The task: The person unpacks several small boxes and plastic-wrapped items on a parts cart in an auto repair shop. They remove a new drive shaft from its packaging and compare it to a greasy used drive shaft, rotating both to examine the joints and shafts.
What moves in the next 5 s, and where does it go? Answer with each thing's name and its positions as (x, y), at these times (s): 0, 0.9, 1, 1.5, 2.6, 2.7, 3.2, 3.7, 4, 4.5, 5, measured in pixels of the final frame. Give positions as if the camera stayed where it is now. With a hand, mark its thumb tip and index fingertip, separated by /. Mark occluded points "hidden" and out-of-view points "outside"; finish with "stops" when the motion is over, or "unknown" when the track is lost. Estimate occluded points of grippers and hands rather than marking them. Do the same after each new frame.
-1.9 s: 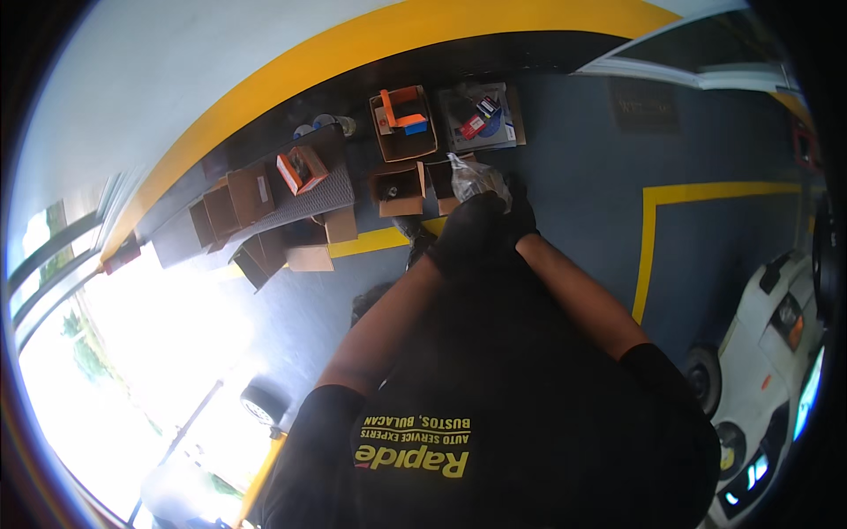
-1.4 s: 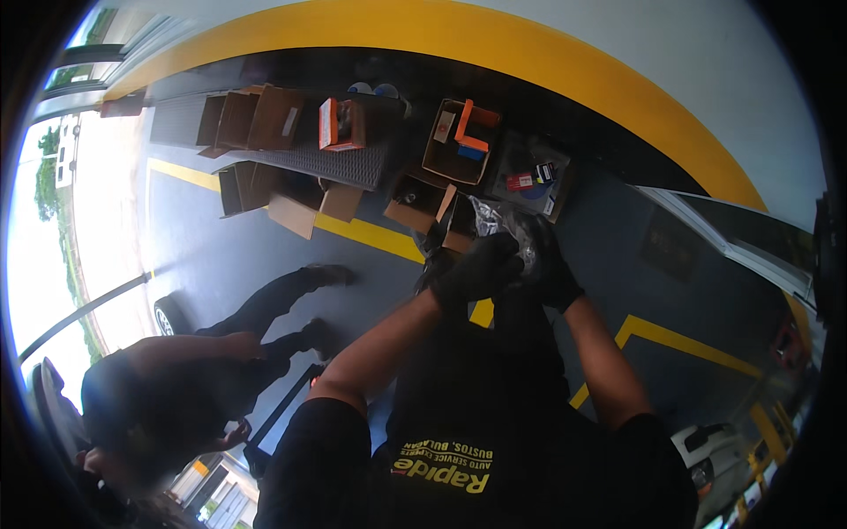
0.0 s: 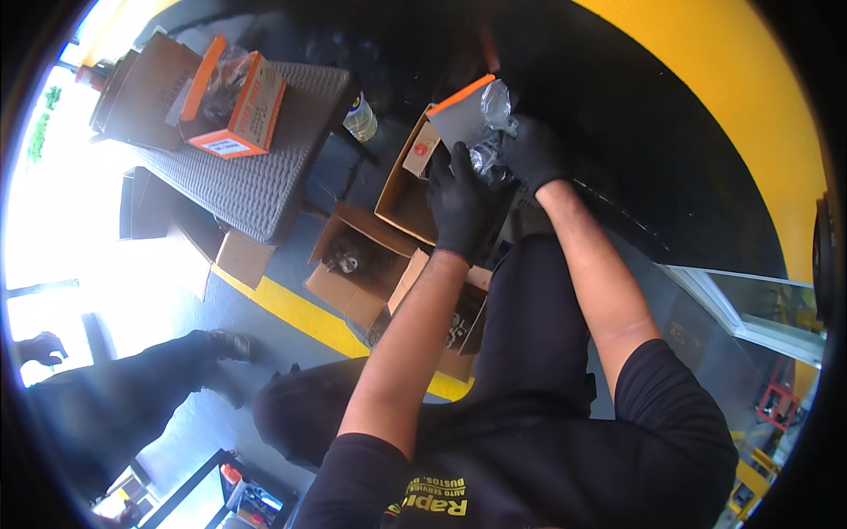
dark metal part in clear plastic: (491, 143) (428, 275) (419, 292) (439, 314) (435, 284) (441, 277) (435, 274) (440, 288) (434, 289) hidden hidden
orange and white parts box: (468, 139) (437, 257) (424, 267) (438, 301) (432, 270) (433, 266) (418, 259) (420, 273) (414, 276) (427, 276) (427, 267)
left hand: (509, 186)/(456, 142) (426, 300)/(408, 244) (420, 313)/(398, 255) (427, 359)/(425, 300) (426, 329)/(405, 265) (429, 329)/(404, 262) (427, 337)/(410, 256) (398, 328)/(402, 266) (413, 298)/(402, 252) (426, 311)/(422, 275) (426, 305)/(430, 281)
right hand: (500, 133)/(505, 126) (454, 295)/(447, 273) (450, 301)/(444, 276) (463, 310)/(452, 283) (475, 269)/(490, 219) (487, 255)/(496, 211) (459, 251)/(437, 244) (458, 260)/(436, 249) (447, 266)/(432, 241) (457, 238)/(431, 243) (460, 251)/(434, 233)

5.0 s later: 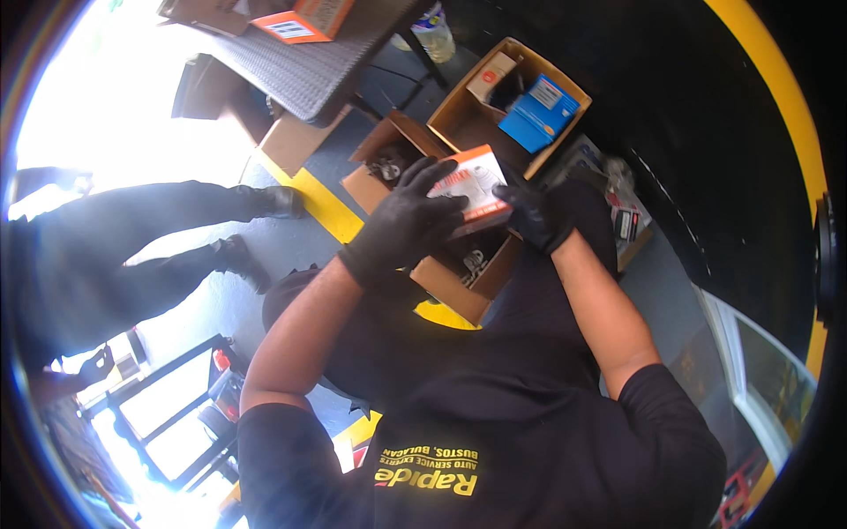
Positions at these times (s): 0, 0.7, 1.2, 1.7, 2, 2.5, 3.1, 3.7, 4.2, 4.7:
orange and white parts box: (466, 192) (297, 82) (297, 76) (284, 75) stops
blue rubber parts box: (539, 114) (539, 114) (533, 120) (569, 150) (555, 192) (579, 221) (583, 222) (586, 233) (556, 246) (553, 235)
left hand: (451, 223)/(462, 199) (243, 94)/(230, 82) (193, 81)/(162, 95) (480, 187)/(471, 81) (499, 246)/(510, 137) (525, 251)/(533, 173) (522, 248)/(544, 188) (540, 262)/(562, 189) (517, 240)/(534, 207) (523, 209)/(542, 194)
right hand: (502, 181)/(481, 158) (466, 117)/(498, 71) (538, 133)/(550, 71) (625, 148)/(622, 110) (591, 193)/(614, 148) (649, 217)/(651, 186) (602, 246)/(623, 182) (592, 259)/(619, 187) (598, 272)/(617, 195) (615, 255)/(619, 196)

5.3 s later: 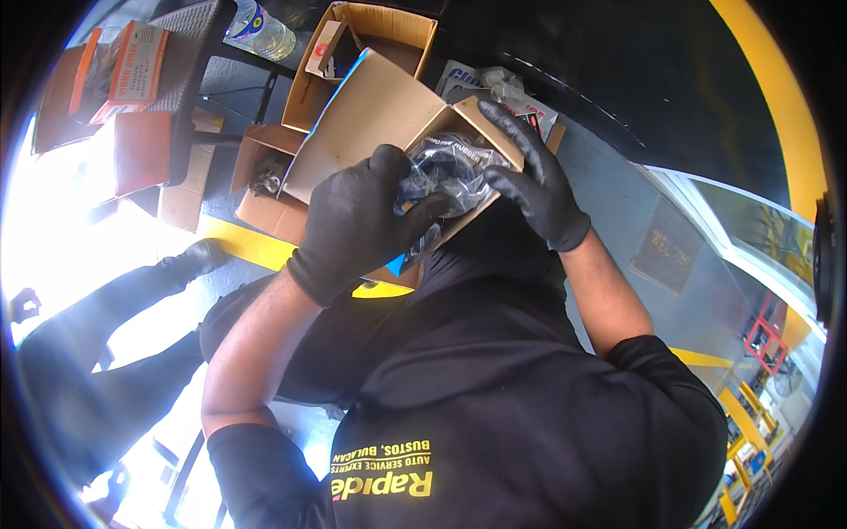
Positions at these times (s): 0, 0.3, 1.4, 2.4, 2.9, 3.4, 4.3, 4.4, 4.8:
blue rubber parts box: (410, 172) (407, 180) (488, 51) (476, 58) stops
black rubber boot in clear bag: (450, 172) (448, 194) (278, 93) (347, 80) (388, 80) (391, 143) (397, 93) (397, 88) (423, 83)
black rubber boot in clear bag: (422, 239) (410, 249) (467, 71) hidden hidden (469, 72) stops
left hand: (429, 207)/(403, 162) (424, 203)/(414, 171) (295, 151)/(289, 119) (285, 116)/(302, 130) (237, 122)/(257, 111) (328, 138)/(312, 111) (281, 143)/(273, 136) (357, 193)/(308, 163) (380, 186)/(355, 191)
right hand: (495, 173)/(489, 112) (474, 212)/(485, 137) (542, 75)/(564, 61) (398, 76)/(392, 48) (470, 58)/(416, 44) (434, 102)/(374, 103) (402, 126)/(409, 68) (452, 85)/(417, 57) (496, 67)/(463, 42)

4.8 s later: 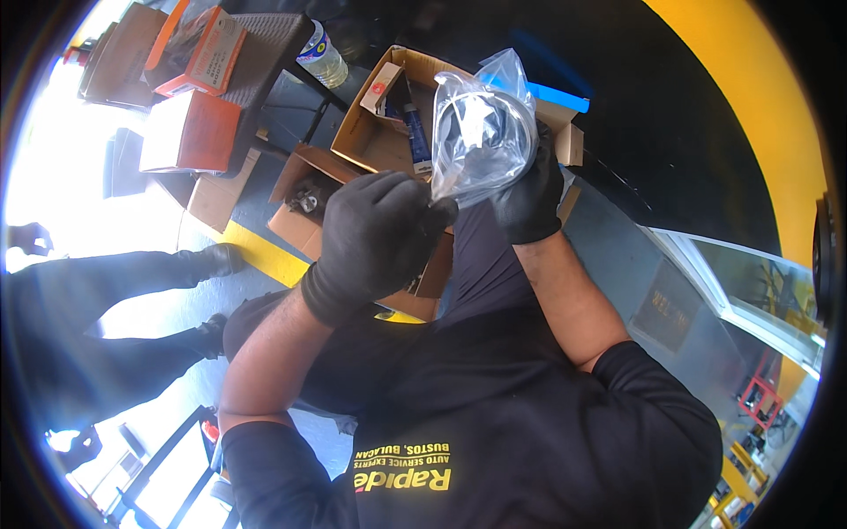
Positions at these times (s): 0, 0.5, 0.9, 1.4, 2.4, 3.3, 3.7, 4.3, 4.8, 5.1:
black rubber boot in clear bag: (482, 134) (500, 142) (468, 165) (462, 168) (431, 160) (432, 186) (448, 183) (386, 157) (336, 130) (221, 445)
left hand: (440, 210)/(419, 210) (465, 233)/(441, 213) (400, 177)/(410, 155) (435, 208)/(422, 138) (404, 173)/(407, 167) (434, 208)/(439, 141) (452, 210)/(434, 159) (374, 169)/(346, 143) (290, 121)/(276, 114) (188, 437)/(192, 409)
right hand: (536, 128)/(511, 104) (533, 127)/(523, 116) (527, 126)/(513, 115) (510, 153)/(522, 115) (499, 159)/(485, 158) (494, 172)/(471, 156) (469, 162)/(455, 140) (412, 105)/(402, 87) (378, 86)/(358, 63) (209, 368)/(218, 345)

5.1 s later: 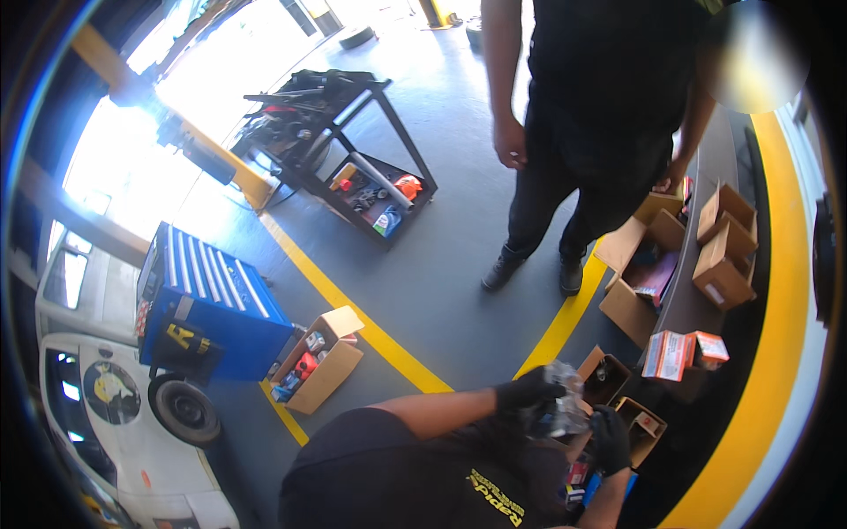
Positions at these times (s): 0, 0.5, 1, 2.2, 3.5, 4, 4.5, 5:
black rubber boot in clear bag: (559, 403) (324, 395) (274, 334) (252, 131) (261, 141) (253, 133) stops
left hand: (565, 385)/(569, 379) (307, 380)/(313, 382) (259, 328)/(267, 324) (251, 127)/(255, 128) (255, 137)/(262, 137) (251, 128)/(259, 128) (253, 135)/(259, 132) (251, 137)/(254, 132)
right hand: (595, 418)/(596, 413) (513, 392)/(532, 383) (390, 215)/(402, 214) (339, 95)/(356, 79) (345, 87)/(357, 79) (344, 87)/(355, 75) (344, 89)/(357, 76) (319, 85)/(327, 65)

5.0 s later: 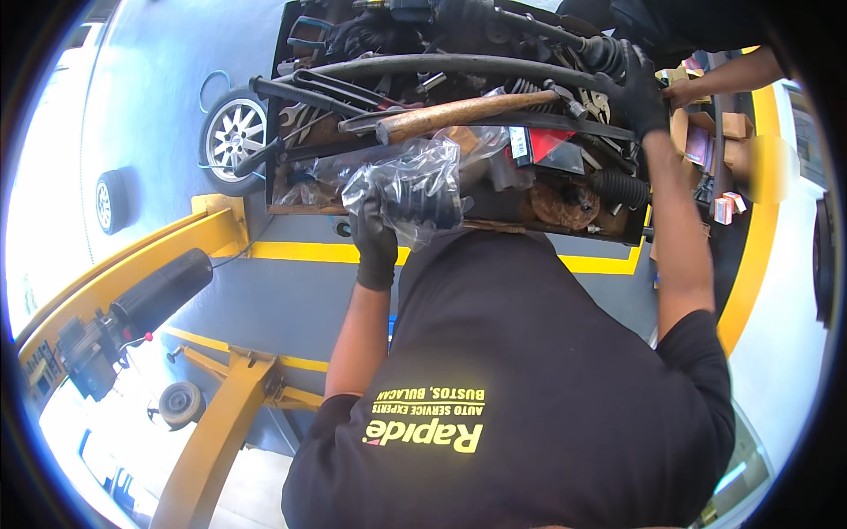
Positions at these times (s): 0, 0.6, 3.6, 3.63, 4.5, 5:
black rubber boot in clear bag: (408, 194) (482, 173) hidden hidden hidden hidden
black rubber boot in clear bag: hidden hidden (688, 260) (687, 260) (730, 297) (755, 327)
greasy used drive shaft: (520, 24) (541, 27) hidden hidden hidden hidden
left hand: (380, 204)/(376, 189) (434, 195)/(435, 173) (700, 280)/(696, 279) (700, 282)/(696, 281) (700, 294)/(697, 289) (745, 343)/(761, 317)
right hand: (602, 72)/(621, 38) (543, 188)/(520, 131) (690, 257)/(688, 258) (690, 257)/(687, 258) (730, 302)/(729, 300) (751, 326)/(759, 323)

